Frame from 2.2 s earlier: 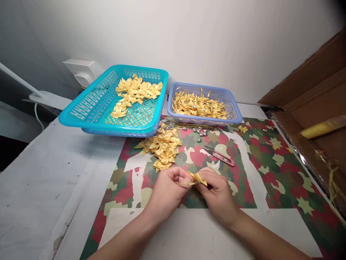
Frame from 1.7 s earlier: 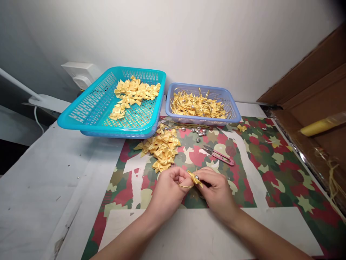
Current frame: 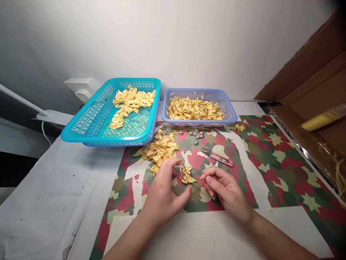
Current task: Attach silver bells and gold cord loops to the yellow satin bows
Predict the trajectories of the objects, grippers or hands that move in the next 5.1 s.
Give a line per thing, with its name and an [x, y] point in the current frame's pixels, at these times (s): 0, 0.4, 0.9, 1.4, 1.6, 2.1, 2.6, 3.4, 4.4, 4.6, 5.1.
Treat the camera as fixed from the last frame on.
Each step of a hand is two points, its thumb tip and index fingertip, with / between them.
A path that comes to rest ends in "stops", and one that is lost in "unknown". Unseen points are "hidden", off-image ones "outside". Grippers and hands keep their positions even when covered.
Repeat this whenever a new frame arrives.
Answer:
left hand: [184, 182]/[183, 164] [180, 174]/[184, 174] [178, 172]/[177, 171] [183, 179]/[185, 176] [183, 178]/[184, 177] [182, 176]/[185, 178] [182, 176]/[184, 179] [182, 176]/[185, 178] stops
right hand: [206, 175]/[201, 181] [205, 172]/[204, 180] [205, 175]/[202, 180] [196, 183]/[196, 191] [195, 183]/[195, 191] [195, 182]/[196, 191] [195, 182]/[197, 191] [194, 182]/[197, 191] [194, 182]/[197, 191] [193, 182]/[196, 191] [192, 181]/[193, 189]

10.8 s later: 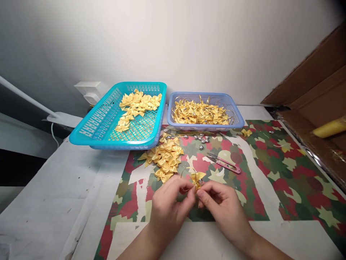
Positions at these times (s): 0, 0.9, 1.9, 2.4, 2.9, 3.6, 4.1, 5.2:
yellow satin bow with silver bell and gold cord: [197, 180] [191, 174] [200, 194] [199, 193] [198, 194] [199, 186] [196, 184] [198, 183]
left hand: [191, 189]/[192, 192] [190, 176]/[186, 186] [201, 190]/[194, 198] [203, 191]/[196, 196] [201, 187]/[193, 195] [198, 184]/[189, 191] [197, 183]/[190, 187] [198, 182]/[189, 187]
right hand: [195, 189]/[197, 202] [214, 176]/[208, 173] [201, 193]/[200, 192] [202, 189]/[202, 193] [200, 187]/[199, 189] [212, 172]/[210, 175] [209, 173]/[207, 175] [211, 175]/[207, 179]

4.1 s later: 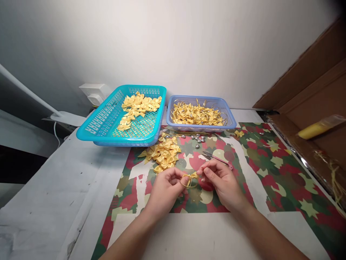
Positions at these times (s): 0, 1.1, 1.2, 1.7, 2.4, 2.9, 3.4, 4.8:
yellow satin bow with silver bell and gold cord: [192, 178] [194, 177] [194, 177] [194, 177] [194, 177] [197, 185] [200, 189] [200, 188]
left hand: [192, 177]/[186, 181] [193, 176]/[186, 182] [193, 176]/[186, 181] [193, 175]/[187, 182] [193, 177]/[188, 182] [194, 185]/[191, 189] [197, 188]/[191, 190] [200, 189]/[199, 191]
right hand: [203, 167]/[201, 170] [205, 169]/[202, 173] [203, 170]/[201, 174] [205, 168]/[203, 172] [206, 167]/[204, 171] [209, 165]/[206, 170] [217, 166]/[213, 170] [217, 165]/[214, 168]

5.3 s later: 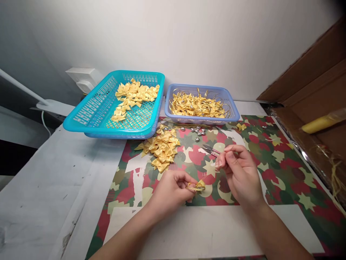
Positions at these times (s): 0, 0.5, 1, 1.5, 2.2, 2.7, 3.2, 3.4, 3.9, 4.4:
yellow satin bow with silver bell and gold cord: [200, 186] [197, 187] [197, 186] [197, 186] [196, 186] [197, 185] [202, 186] [208, 185] [209, 184] [200, 178]
left hand: [197, 191]/[197, 191] [194, 194]/[194, 192] [191, 192]/[197, 189] [194, 192]/[196, 190] [191, 191]/[194, 191] [191, 190]/[195, 186] [205, 191]/[202, 183] [199, 181]/[198, 183] [213, 181]/[211, 185] [195, 159]/[193, 170]
right hand: [227, 151]/[225, 153] [224, 150]/[222, 153] [222, 154]/[214, 158] [221, 157]/[212, 162] [216, 168]/[210, 174] [215, 166]/[208, 170] [216, 169]/[205, 172] [220, 171]/[209, 172] [209, 172]/[201, 172] [204, 169]/[197, 171]

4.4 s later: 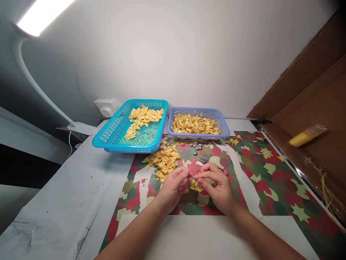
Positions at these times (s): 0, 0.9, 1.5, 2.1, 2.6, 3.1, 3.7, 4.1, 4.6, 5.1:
left hand: [191, 168]/[190, 179] [196, 180]/[195, 187] [193, 181]/[193, 187] [193, 180]/[196, 185] [192, 179]/[192, 184] [191, 181]/[187, 193] [189, 182]/[185, 193] [189, 185]/[185, 195] [189, 188]/[185, 195] [191, 192]/[186, 200]
right hand: [198, 177]/[193, 180] [196, 180]/[195, 182] [199, 175]/[201, 180] [199, 174]/[201, 180] [199, 174]/[201, 180] [198, 177]/[200, 182] [198, 177]/[202, 183] [198, 178]/[203, 185] [198, 179]/[203, 185] [201, 184]/[206, 190]

